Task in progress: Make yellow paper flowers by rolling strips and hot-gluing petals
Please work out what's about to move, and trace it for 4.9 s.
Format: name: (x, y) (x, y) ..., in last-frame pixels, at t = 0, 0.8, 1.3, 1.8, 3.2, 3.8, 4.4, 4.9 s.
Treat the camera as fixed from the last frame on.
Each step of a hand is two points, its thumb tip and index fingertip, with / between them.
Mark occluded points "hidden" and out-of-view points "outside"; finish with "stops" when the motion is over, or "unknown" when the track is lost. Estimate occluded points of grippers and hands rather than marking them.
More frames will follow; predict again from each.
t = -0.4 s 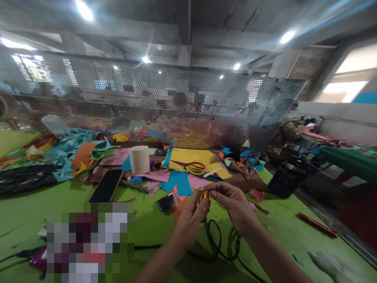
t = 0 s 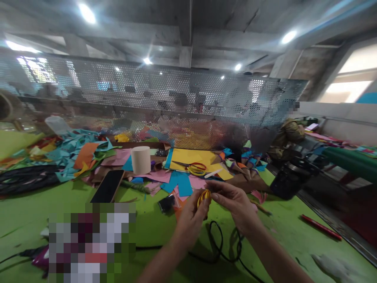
right hand: (211, 194)/(207, 184) (209, 193)/(208, 191) (215, 192)/(211, 190) (212, 193)/(207, 182) (212, 192)/(212, 194) (211, 191)/(209, 187) (210, 192)/(208, 190) (214, 194)/(209, 191)

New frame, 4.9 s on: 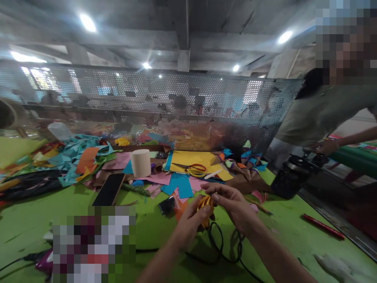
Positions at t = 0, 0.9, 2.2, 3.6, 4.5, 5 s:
yellow folded paper flower: (206, 204) (202, 202) (204, 201) (206, 202) (193, 193) (197, 193)
left hand: (208, 204)/(208, 195) (209, 203)/(210, 198) (208, 200)/(210, 198) (209, 202)/(209, 194) (200, 200)/(191, 182) unknown
right hand: (212, 195)/(208, 192) (211, 193)/(210, 189) (212, 193)/(209, 191) (209, 193)/(208, 193) (224, 188)/(219, 186) (235, 199)/(229, 193)

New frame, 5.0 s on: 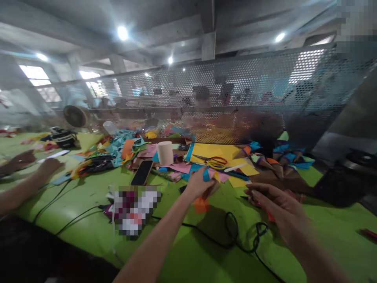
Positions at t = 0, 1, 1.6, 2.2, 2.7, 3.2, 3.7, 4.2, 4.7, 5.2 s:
yellow folded paper flower: (210, 178) (217, 175) stops
blue folded paper flower: (163, 170) hidden (183, 162) (224, 177) (226, 185) stops
right hand: (252, 191)/(248, 186) (254, 202)/(247, 193) (248, 199)/(243, 193) (229, 181)/(229, 177) (230, 186)/(230, 180) (230, 188)/(229, 187) (233, 183)/(234, 192) (231, 188)/(232, 192) (233, 190)/(233, 192) (232, 188)/(232, 190)

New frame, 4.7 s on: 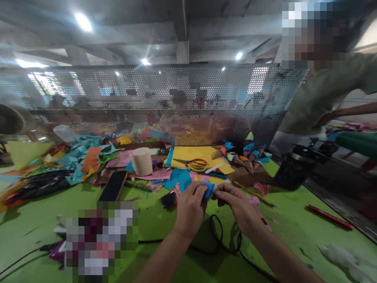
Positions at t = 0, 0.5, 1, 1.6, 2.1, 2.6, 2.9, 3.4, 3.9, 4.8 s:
left hand: (202, 195)/(209, 188) (205, 195)/(214, 181) (205, 197)/(216, 181) (205, 198)/(216, 181) (210, 192)/(213, 184) (209, 193)/(211, 185) (211, 193)/(211, 182) (211, 193)/(212, 183) (209, 192)/(212, 182) (209, 192)/(207, 198)

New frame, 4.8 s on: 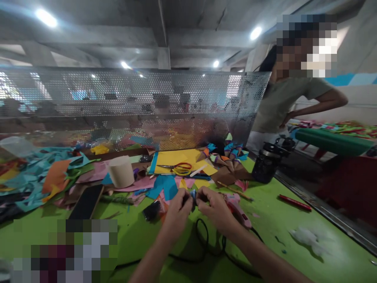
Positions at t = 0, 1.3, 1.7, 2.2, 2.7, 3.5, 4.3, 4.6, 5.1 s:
left hand: (192, 197)/(191, 203) (194, 198)/(195, 204) (192, 196)/(190, 201) (192, 200)/(193, 204) (193, 198)/(192, 203) (192, 201)/(193, 205) (194, 198)/(193, 207) (193, 200)/(193, 209) (191, 195)/(188, 195)

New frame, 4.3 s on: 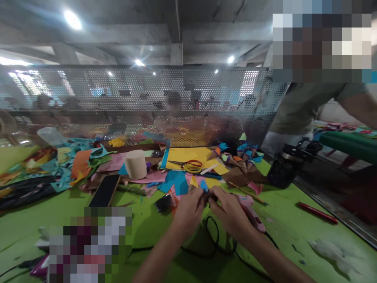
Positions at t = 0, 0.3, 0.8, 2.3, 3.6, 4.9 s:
blue folded paper flower: (204, 187) (203, 189) (206, 195) (205, 194) stops
left hand: (206, 195)/(205, 204) (205, 197)/(204, 206) (203, 192)/(200, 192) (206, 199)/(208, 190) (206, 195)/(206, 191) (205, 196)/(209, 193)
right hand: (210, 199)/(211, 203) (212, 200)/(214, 202) (213, 196)/(214, 199) (212, 195)/(215, 197) (210, 194)/(208, 187) (208, 197)/(204, 192)

